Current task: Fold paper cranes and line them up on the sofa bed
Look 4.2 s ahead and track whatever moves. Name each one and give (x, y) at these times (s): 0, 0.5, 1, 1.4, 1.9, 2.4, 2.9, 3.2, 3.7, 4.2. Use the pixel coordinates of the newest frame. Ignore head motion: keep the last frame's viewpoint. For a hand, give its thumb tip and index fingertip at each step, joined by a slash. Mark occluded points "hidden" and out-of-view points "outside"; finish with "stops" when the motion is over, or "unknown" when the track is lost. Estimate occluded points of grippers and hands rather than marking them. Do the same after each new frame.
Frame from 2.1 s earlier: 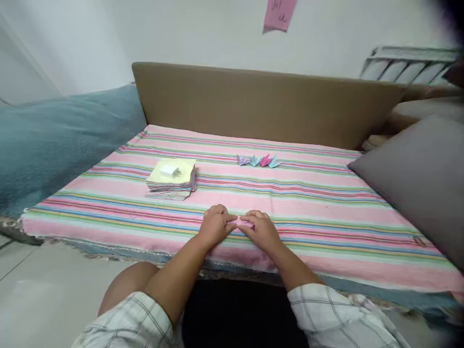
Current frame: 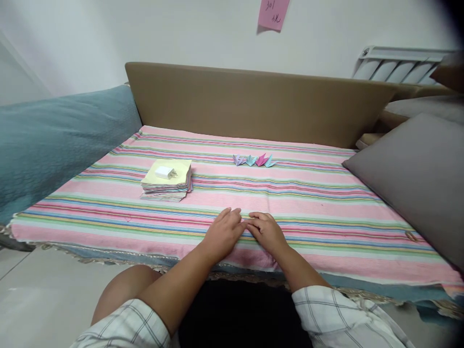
left hand: (240, 229)/(247, 224) (242, 236)/(246, 228) (245, 241)/(248, 225) stops
right hand: (247, 224)/(243, 222) (251, 222)/(251, 227) (253, 221)/(251, 226) (253, 223)/(249, 223) (254, 222)/(251, 224) (254, 221)/(250, 222) (255, 222)/(247, 222) (263, 224)/(251, 219) (261, 229)/(249, 221) (259, 230)/(250, 225)

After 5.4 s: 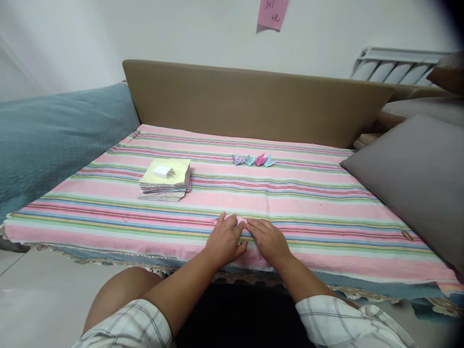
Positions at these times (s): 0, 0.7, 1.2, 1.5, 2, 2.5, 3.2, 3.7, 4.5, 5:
light pink origami paper: (242, 222) (244, 222) (244, 223) (244, 223) (243, 223) (244, 222) (239, 220) (231, 224) stops
left hand: (245, 241)/(245, 222) (244, 239)/(243, 220) (244, 239)/(243, 220) (244, 238)/(243, 220) (244, 238)/(244, 220) (244, 238)/(245, 220) (244, 238)/(247, 219) (225, 219)/(227, 216) (220, 220)/(218, 221) (215, 218)/(217, 219)
right hand: (253, 232)/(243, 224) (252, 212)/(249, 220) (247, 216)/(248, 224) (248, 215)/(248, 222) (248, 217)/(249, 223) (251, 217)/(250, 219) (250, 228)/(239, 212) (242, 227)/(232, 216) (236, 224)/(230, 214) (236, 225)/(230, 217)

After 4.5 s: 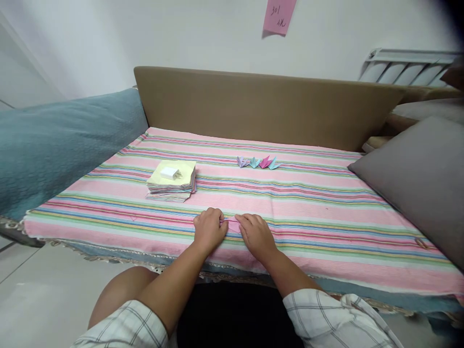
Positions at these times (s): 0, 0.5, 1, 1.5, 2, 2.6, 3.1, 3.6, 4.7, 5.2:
left hand: (225, 221)/(222, 222) (220, 219)/(221, 220) (213, 222)/(220, 222) (221, 228)/(225, 222) (221, 230)/(221, 226) (221, 226)/(217, 226) (221, 227)/(224, 224) (218, 225)/(219, 227) (230, 253)/(232, 230) (221, 243)/(214, 229)

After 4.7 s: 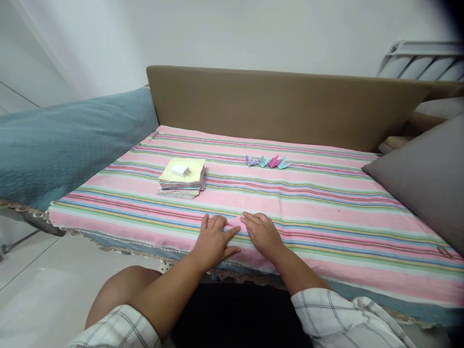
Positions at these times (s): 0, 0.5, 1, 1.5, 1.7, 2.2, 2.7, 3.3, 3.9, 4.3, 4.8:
light pink origami paper: (236, 223) (236, 224) (241, 222) (242, 221) (242, 220) (243, 220) (249, 221) (248, 221) (242, 219) (242, 219) (248, 222)
left hand: (238, 250)/(240, 228) (229, 240)/(222, 226) (244, 243)/(243, 232) (245, 243)/(244, 229) (247, 243)/(247, 224) stops
right hand: (248, 226)/(240, 218) (248, 227)/(240, 218) (247, 225)/(240, 216) (249, 225)/(244, 215) (249, 224)/(243, 215) (250, 226)/(247, 214) (259, 231)/(270, 213) (254, 240)/(254, 224) (248, 236)/(244, 217) (244, 229)/(243, 208) (257, 230)/(257, 210)

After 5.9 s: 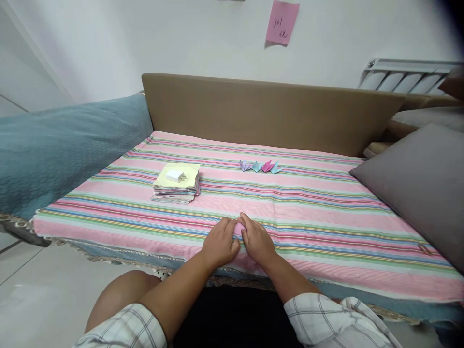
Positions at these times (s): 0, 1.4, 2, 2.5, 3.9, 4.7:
left hand: (236, 238)/(240, 224) (213, 227)/(214, 221) (232, 248)/(235, 231) (225, 246)/(222, 231) (234, 245)/(242, 236) (234, 245)/(245, 234)
right hand: (244, 230)/(239, 213) (244, 230)/(239, 213) (244, 230)/(239, 214) (245, 231)/(239, 214) (253, 236)/(243, 230) (272, 232)/(264, 227)

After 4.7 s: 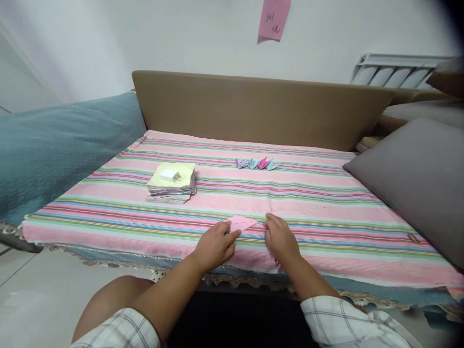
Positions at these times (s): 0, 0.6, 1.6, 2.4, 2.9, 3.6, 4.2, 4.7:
light pink origami paper: (240, 223) (236, 223) (239, 223) (232, 227) (236, 225) (232, 227) (227, 227) (225, 227)
left hand: (231, 243)/(242, 231) (232, 243)/(242, 232) (232, 242)/(242, 231) (233, 244)/(235, 238) (233, 242)/(241, 232) (235, 248)/(239, 236) (224, 243)/(224, 229) (215, 223)/(212, 227)
right hand: (268, 228)/(260, 224) (241, 247)/(241, 226) (247, 242)/(245, 229) (229, 239)/(226, 219) (237, 238)/(241, 218) (225, 249)/(229, 220) (227, 245)/(230, 219) (227, 244)/(229, 221)

